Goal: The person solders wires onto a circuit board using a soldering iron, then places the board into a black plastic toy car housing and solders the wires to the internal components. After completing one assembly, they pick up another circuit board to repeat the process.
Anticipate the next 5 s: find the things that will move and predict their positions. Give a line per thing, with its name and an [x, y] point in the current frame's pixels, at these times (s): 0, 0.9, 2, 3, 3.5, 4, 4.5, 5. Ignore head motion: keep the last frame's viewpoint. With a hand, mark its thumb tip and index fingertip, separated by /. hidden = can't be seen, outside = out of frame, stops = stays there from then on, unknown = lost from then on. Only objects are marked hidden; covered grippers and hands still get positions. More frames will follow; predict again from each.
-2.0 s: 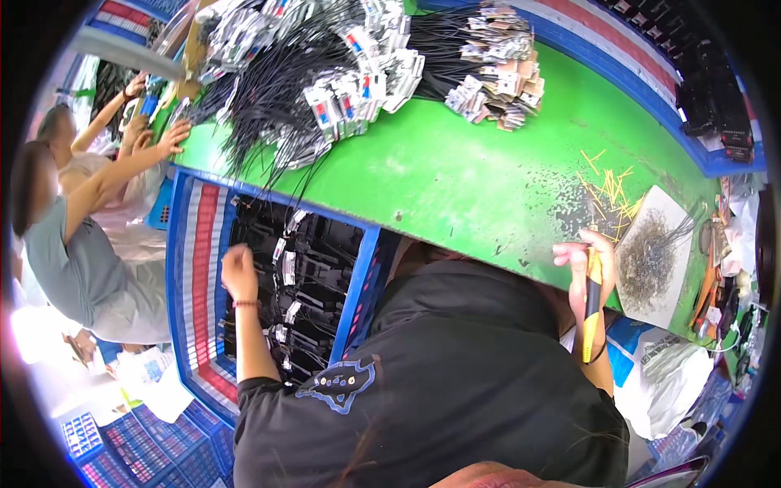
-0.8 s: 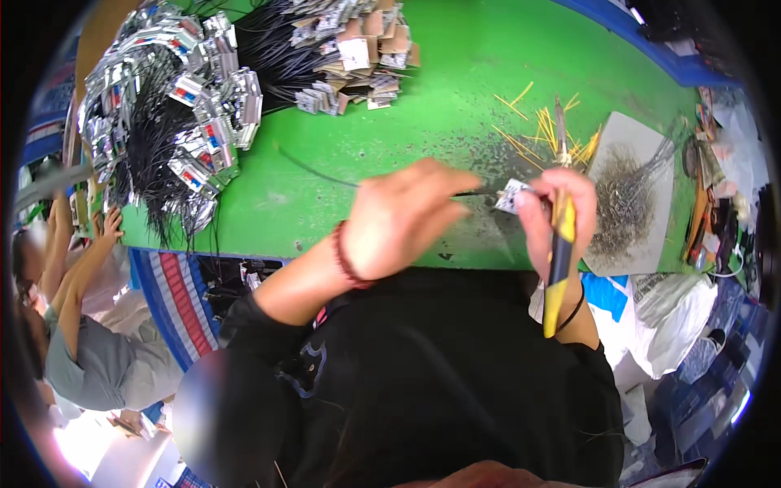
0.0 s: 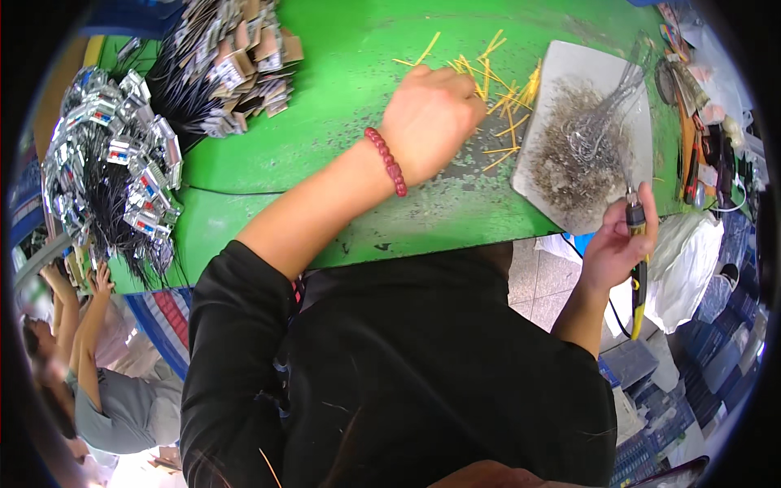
yellow and black soldering iron: [637, 238] [633, 224] [505, 208] [518, 215] [534, 225] [535, 223] [529, 228] [500, 217]
short yellow wire: hidden [422, 103] [422, 103] [422, 103] [422, 103] [446, 111] hidden hidden
left hand: [464, 129]/[461, 124] [406, 170]/[415, 161] [387, 177]/[393, 169] [388, 172]/[390, 172] [398, 161]/[397, 157] [429, 106]/[426, 98] [382, 145]/[382, 137] [388, 173]/[390, 167]
right hand: [650, 242]/[638, 180] [625, 204]/[629, 198] [476, 199]/[491, 183] [489, 207]/[508, 191] [508, 220]/[530, 203] [511, 217]/[531, 201] [501, 223]/[523, 203] [467, 209]/[488, 192]

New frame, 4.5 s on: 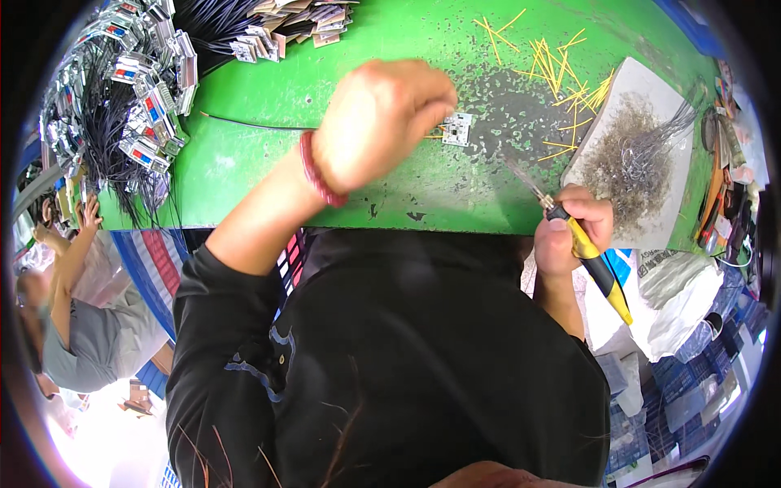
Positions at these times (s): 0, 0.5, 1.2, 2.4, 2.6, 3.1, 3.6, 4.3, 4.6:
yellow and black soldering iron: [574, 232] [550, 214] [546, 212] [541, 171] [602, 194] [742, 196] [733, 137] [555, 118] [532, 163]
chrome toy car grille with black wires: hidden hidden hidden [160, 66] [119, 152] hidden hidden [237, 69] [222, 112]
left hand: [442, 106]/[445, 98] [437, 138]/[443, 132] [437, 137]/[446, 128] [165, 86]/[159, 75] [105, 171]/[90, 158] [301, 148]/[555, 99] outside [286, 74]/[266, 67] [258, 123]/[249, 111]
right hand: [549, 220]/[571, 205] [518, 197]/[540, 185] [510, 193]/[535, 180] [510, 137]/[516, 115] [578, 150]/[587, 116] unknown

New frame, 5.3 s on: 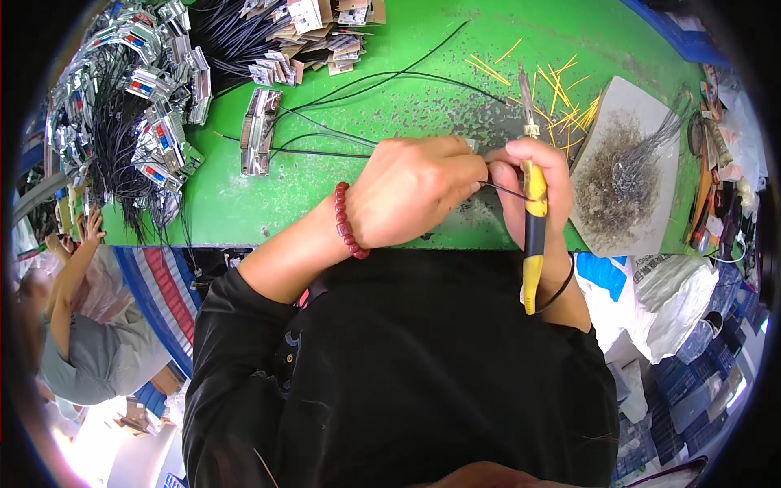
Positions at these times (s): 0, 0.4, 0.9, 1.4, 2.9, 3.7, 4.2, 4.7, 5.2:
yellow and black soldering iron: [535, 189] [546, 196] [540, 182] [541, 181] [540, 205] [655, 275] [646, 261] [644, 269] [569, 223]
left hand: [467, 180]/[473, 172] [444, 166]/[447, 160] [464, 167]/[467, 163] [470, 172]/[467, 166] [459, 161]/[456, 161] [445, 157]/[451, 153] [444, 152]/[447, 149] [446, 153]/[446, 149] [459, 154]/[458, 148]
right hand: [494, 163]/[508, 145] [499, 174]/[527, 148] [485, 166]/[511, 129] [491, 166]/[523, 129] [487, 173]/[521, 149] [655, 254]/[654, 247] [643, 240]/[644, 239] [641, 251]/[640, 247] [546, 204]/[561, 198]

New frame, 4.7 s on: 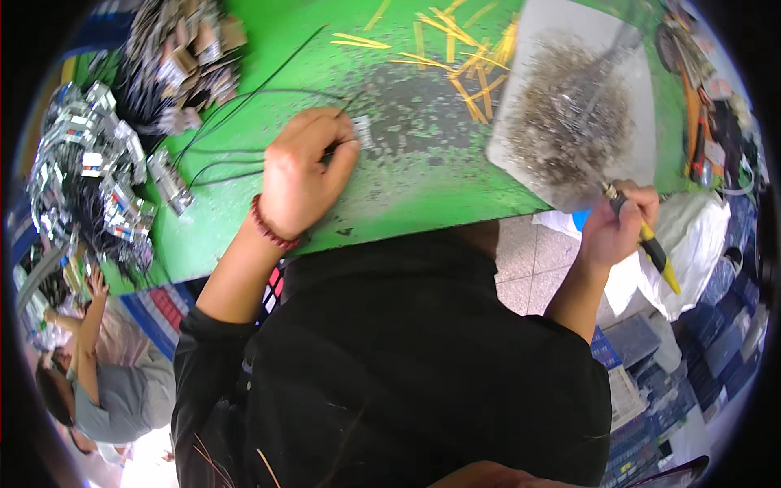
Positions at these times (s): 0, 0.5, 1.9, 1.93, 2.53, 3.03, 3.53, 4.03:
yellow and black soldering iron: [635, 222] [504, 184] [490, 184] [491, 184] [494, 183] [497, 184] [504, 180] [472, 114]
left hand: [350, 141]/[347, 137] [365, 137]/[359, 132] [365, 135]/[360, 130] [365, 135]/[360, 130] [368, 130]/[360, 132] [368, 130]/[360, 131] [369, 129]/[359, 131] [361, 138]/[358, 126]
right hand: [626, 201]/[626, 196] [469, 168]/[492, 155] [451, 163]/[474, 153] [451, 162]/[474, 153] [453, 162]/[474, 151] [457, 166]/[481, 155] [476, 164]/[498, 139] [409, 85]/[421, 44]

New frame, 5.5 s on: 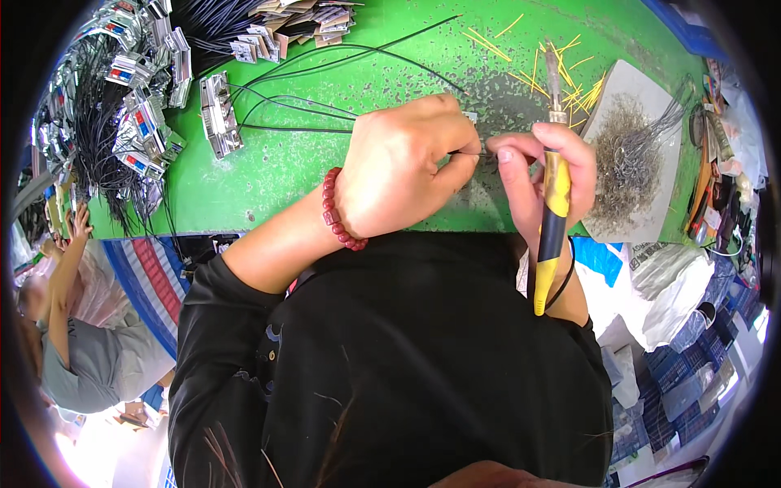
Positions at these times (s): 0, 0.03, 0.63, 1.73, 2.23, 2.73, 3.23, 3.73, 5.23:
yellow and black soldering iron: [555, 179] [553, 180] [547, 173] [641, 252] [622, 256] [559, 209] [556, 207] [562, 210] [563, 203]
left hand: [464, 151]/[469, 148] [464, 152]/[470, 149] [462, 152]/[465, 152] [445, 127]/[447, 124] [456, 127]/[452, 125] stops
right hand: [504, 152]/[535, 126] [502, 153]/[533, 127] [489, 152]/[523, 115] [639, 230]/[642, 228] [618, 238]/[617, 228] [533, 190]/[549, 179] [531, 186]/[546, 179] [538, 190]/[555, 184] [539, 181]/[562, 167]

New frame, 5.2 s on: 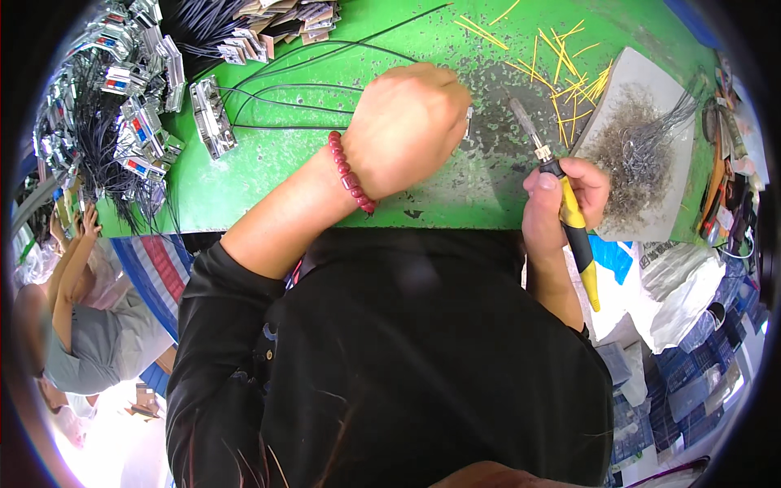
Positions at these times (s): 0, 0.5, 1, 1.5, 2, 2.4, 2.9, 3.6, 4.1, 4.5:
yellow and black soldering iron: [566, 201] [566, 204] [561, 210] [556, 206] [561, 207] [565, 201] [597, 143] [512, 7] [573, 155] [579, 182]
left hand: [457, 117]/[448, 114] [451, 122]/[452, 109] [460, 122]/[456, 115] [462, 120]/[456, 113] [464, 120]/[456, 113] [464, 117]/[455, 113] [397, 62]/[398, 48] [425, 67]/[426, 48] [480, 124]/[485, 108] [470, 130]/[466, 127]
right hand: [540, 178]/[565, 163] [544, 188]/[561, 166] [536, 186]/[547, 175] [532, 182]/[541, 172] [545, 187]/[553, 175] [543, 182]/[563, 166] [548, 97]/[551, 59] [469, 12]/outside [509, 123]/[546, 75] [526, 140]/[563, 108]

